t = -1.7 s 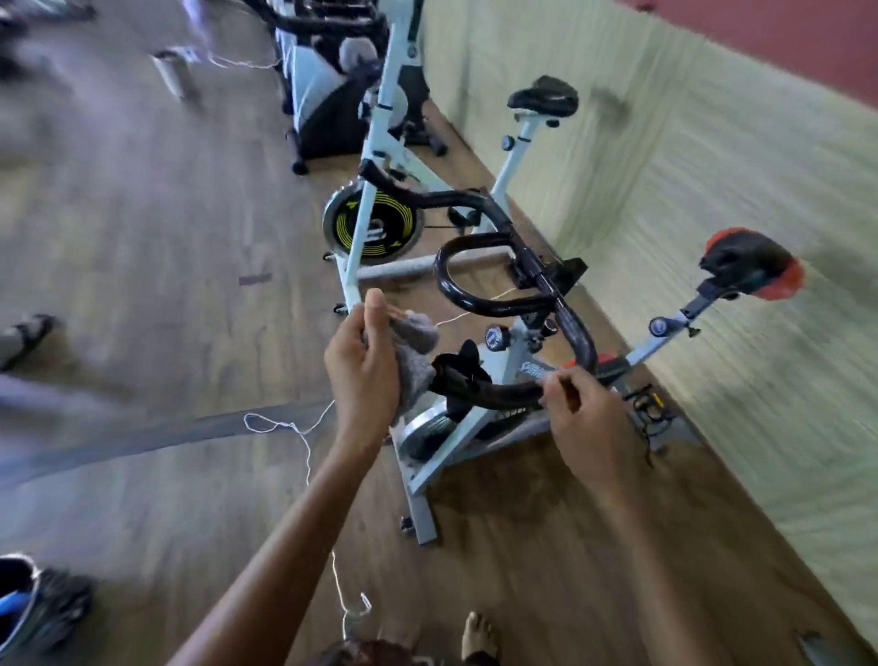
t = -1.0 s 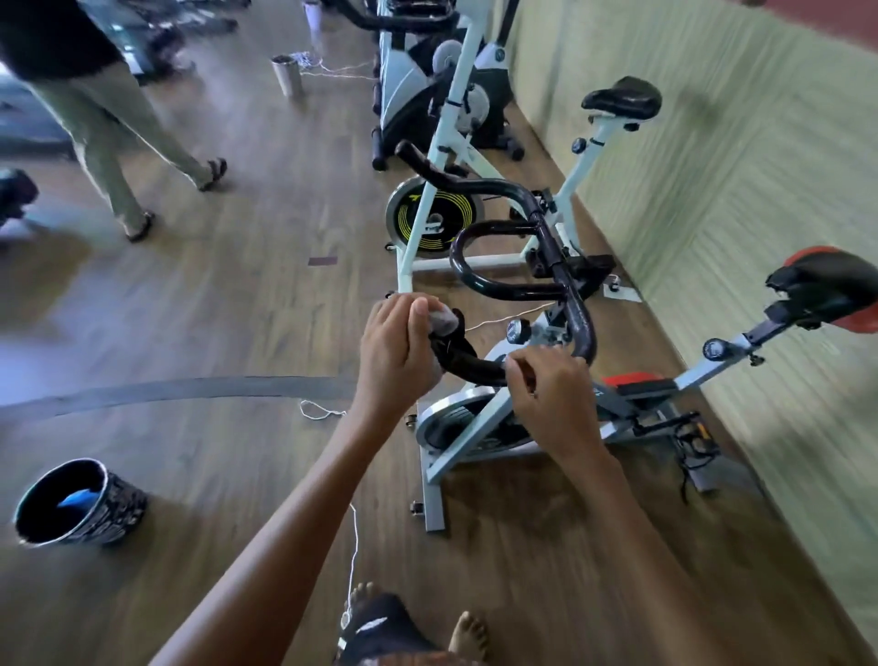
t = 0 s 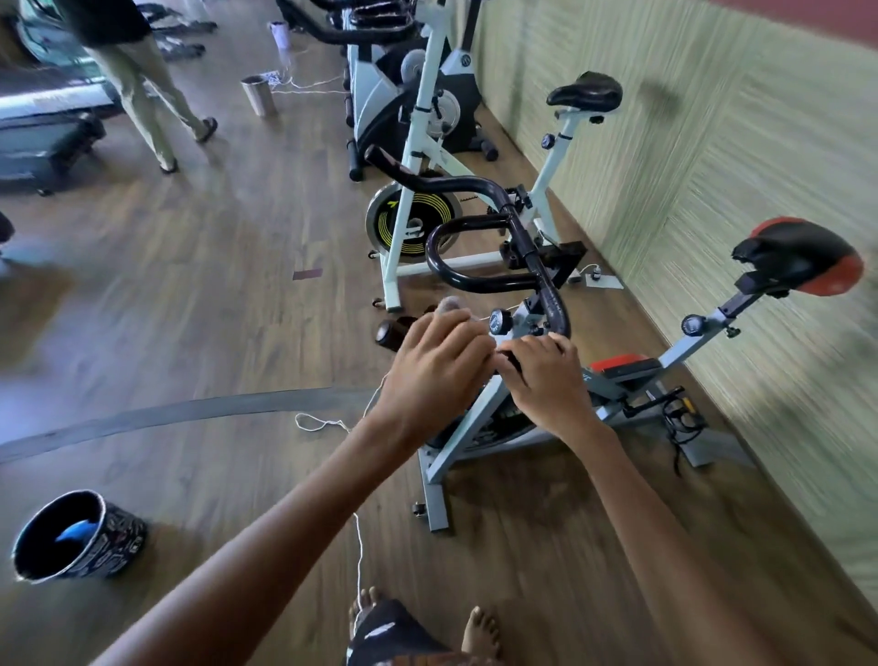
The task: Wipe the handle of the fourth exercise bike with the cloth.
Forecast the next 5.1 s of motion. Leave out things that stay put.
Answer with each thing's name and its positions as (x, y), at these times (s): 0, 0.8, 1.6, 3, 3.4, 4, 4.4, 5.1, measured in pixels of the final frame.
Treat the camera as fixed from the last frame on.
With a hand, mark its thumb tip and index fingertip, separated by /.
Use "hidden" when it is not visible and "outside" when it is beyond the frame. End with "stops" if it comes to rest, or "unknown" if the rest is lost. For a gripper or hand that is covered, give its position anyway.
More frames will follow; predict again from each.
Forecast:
grey cleaning cloth: (450, 306) (439, 320) (521, 340) hidden (468, 339) (560, 326) (519, 346) (520, 367)
left hand: (489, 345)/(479, 343) (467, 371)/(465, 340) (527, 362)/(512, 337) (525, 374)/(513, 337) (513, 370)/(500, 339) (565, 356)/(549, 329) (514, 368)/(498, 337) (475, 363)/(447, 343)
right hand: (498, 353)/(502, 353) (515, 349)/(508, 353) (566, 336)/(545, 332) (586, 340)/(552, 314) (576, 342)/(548, 323) (603, 325)/(583, 306) (529, 361)/(529, 338) (532, 366)/(527, 343)

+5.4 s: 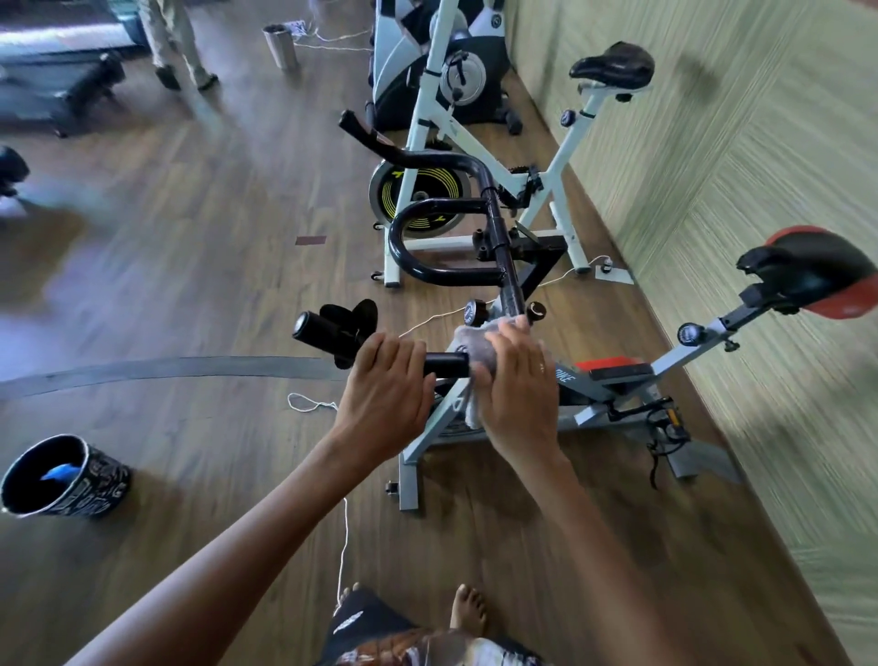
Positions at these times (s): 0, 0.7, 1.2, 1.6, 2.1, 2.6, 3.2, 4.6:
grey cleaning cloth: (477, 352) (490, 313) (475, 361) (476, 361) (449, 368) (427, 364) (461, 370) (512, 336)
left hand: (427, 370)/(405, 355) (421, 363)/(408, 361) (421, 368)/(408, 369) (389, 371)/(392, 344) (372, 361)/(383, 317) (363, 354)/(366, 325) (360, 344)/(365, 322) (463, 365)/(456, 332)
right hand: (475, 358)/(489, 338) (492, 323)/(487, 304) (493, 366)/(475, 351) (493, 370)/(487, 359) (449, 385)/(481, 356) (412, 369)/(434, 356) (437, 371)/(466, 365) (517, 343)/(538, 318)

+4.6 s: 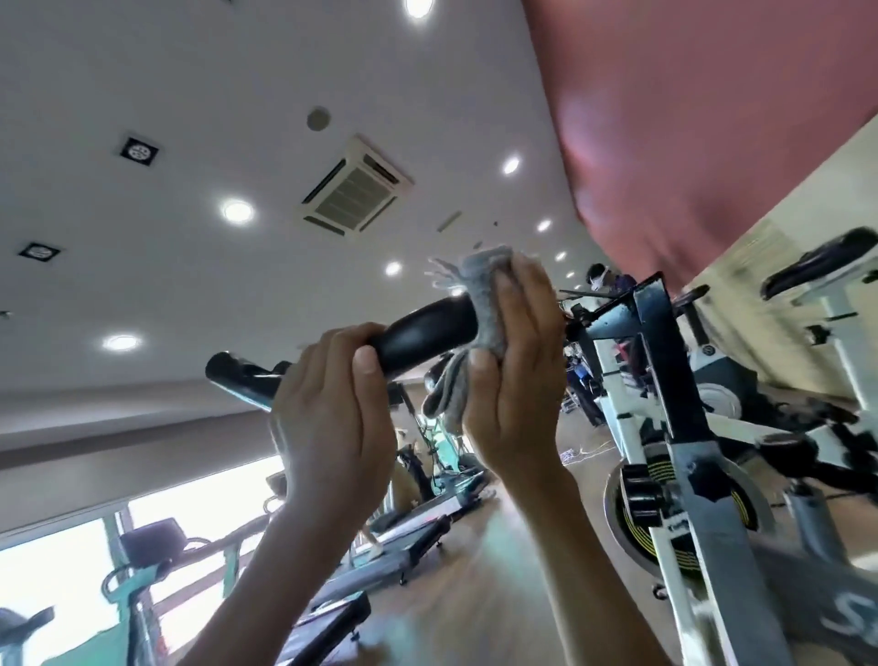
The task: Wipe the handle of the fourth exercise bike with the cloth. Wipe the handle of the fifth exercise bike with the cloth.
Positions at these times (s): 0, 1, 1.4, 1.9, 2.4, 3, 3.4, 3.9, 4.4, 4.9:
grey cleaning cloth: (479, 313) (390, 411) (349, 443) (292, 404) (259, 393) (304, 359) (297, 362) (284, 367) outside hidden
left hand: (350, 341)/(375, 333) (289, 385)/(339, 363) (302, 389)/(304, 354) (288, 410)/(276, 371) (276, 388)/(233, 391) (318, 363)/(343, 389) (364, 391)/(355, 399) (349, 297)/(346, 343) outside/(53, 88) unknown
right hand: (495, 323)/(505, 264) (393, 379)/(361, 318) (394, 328)/(389, 306) (374, 337)/(392, 345) (337, 350)/(391, 361) (358, 330)/(412, 366) (396, 328)/(423, 370) (390, 243)/(405, 272) unknown

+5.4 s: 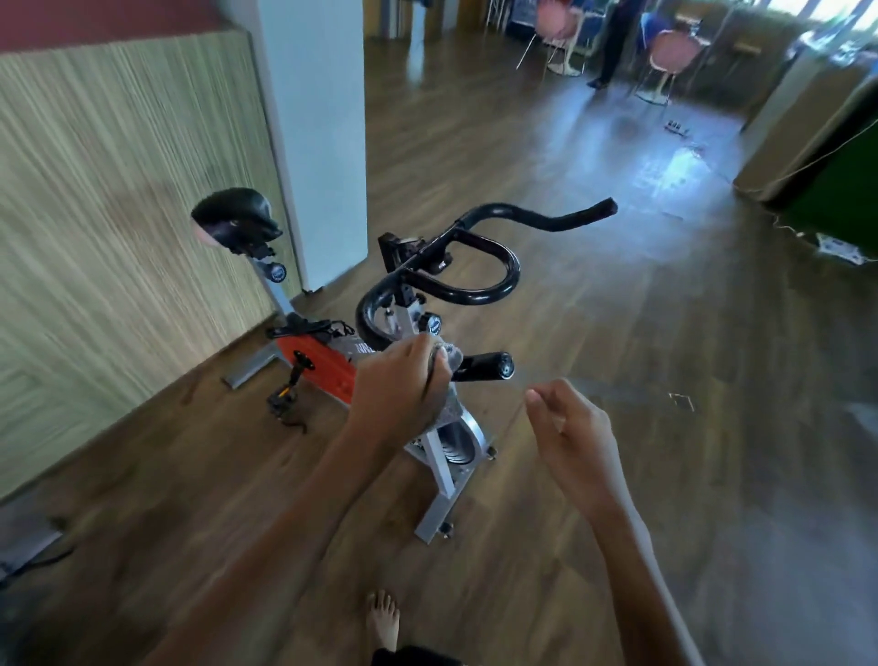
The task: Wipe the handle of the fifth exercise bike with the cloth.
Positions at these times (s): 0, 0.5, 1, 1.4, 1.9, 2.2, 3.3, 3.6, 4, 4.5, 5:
grey cleaning cloth: (447, 384) (464, 362) (436, 373) (412, 367) (474, 342) (472, 353) (471, 348) (468, 345) (448, 347) (440, 353) (432, 359)
left hand: (438, 346)/(433, 359) (465, 349)/(461, 349) (441, 362)/(448, 354) (385, 332)/(401, 331) (395, 338)/(403, 349) (427, 354)/(431, 364) (411, 344)/(412, 357) (402, 341)/(405, 353) (400, 339)/(405, 349) (399, 341)/(404, 349) (393, 348)/(392, 352)
right hand: (530, 394)/(527, 408) (498, 370)/(501, 354) (491, 364)/(507, 358) (421, 356)/(449, 358) (453, 363)/(459, 346) (504, 337)/(503, 329) (481, 338)/(490, 338) (437, 371)/(451, 350) (453, 352)/(464, 346) (442, 341)/(450, 355) (427, 376)/(438, 351)

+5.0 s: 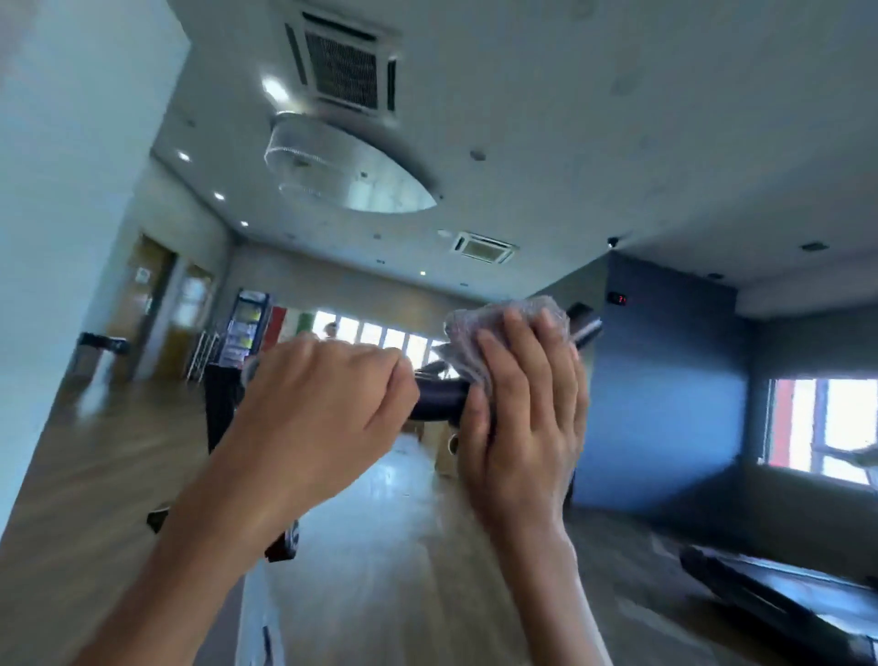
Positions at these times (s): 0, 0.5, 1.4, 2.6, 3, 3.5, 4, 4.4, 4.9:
grey cleaning cloth: (494, 336) (545, 337) (556, 342) (417, 368) (419, 453) (416, 410) (406, 398) (397, 392) (395, 396)
left hand: (401, 355)/(365, 406) (413, 355)/(378, 398) (435, 374)/(384, 393) (383, 361)/(390, 337) (389, 386)/(423, 347) (437, 392)/(407, 345) (444, 404)/(423, 351) (438, 400)/(414, 352) (420, 391)/(390, 352)
right hand: (490, 374)/(492, 330) (513, 368)/(575, 335) (501, 373)/(573, 337) (410, 433)/(429, 348) (464, 409)/(462, 358) (541, 383)/(513, 348) (538, 370)/(507, 345) (498, 356)/(496, 337) (525, 333)/(517, 354)

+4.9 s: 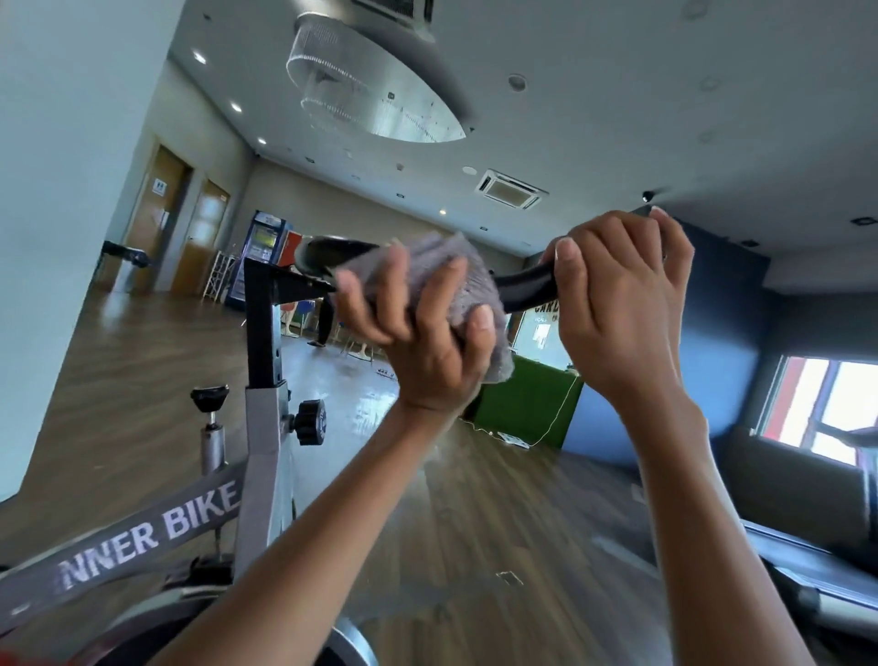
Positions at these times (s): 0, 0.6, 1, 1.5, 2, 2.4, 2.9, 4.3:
grey cleaning cloth: (442, 291) (340, 272) (326, 275) (320, 270) (319, 272) (333, 265) (450, 318) (338, 285)
left hand: (468, 288)/(440, 248) (342, 257)/(327, 215) (317, 260)/(311, 218) (310, 263)/(310, 222) (298, 260)/(304, 227) (333, 262)/(320, 218) (467, 269)/(452, 262) (352, 256)/(326, 236)
right hand: (579, 241)/(563, 267) (487, 261)/(488, 288) (469, 260)/(470, 291) (426, 251)/(435, 292) (409, 254)/(418, 287) (421, 256)/(416, 276) (581, 223)/(566, 263) (551, 272)/(577, 280)

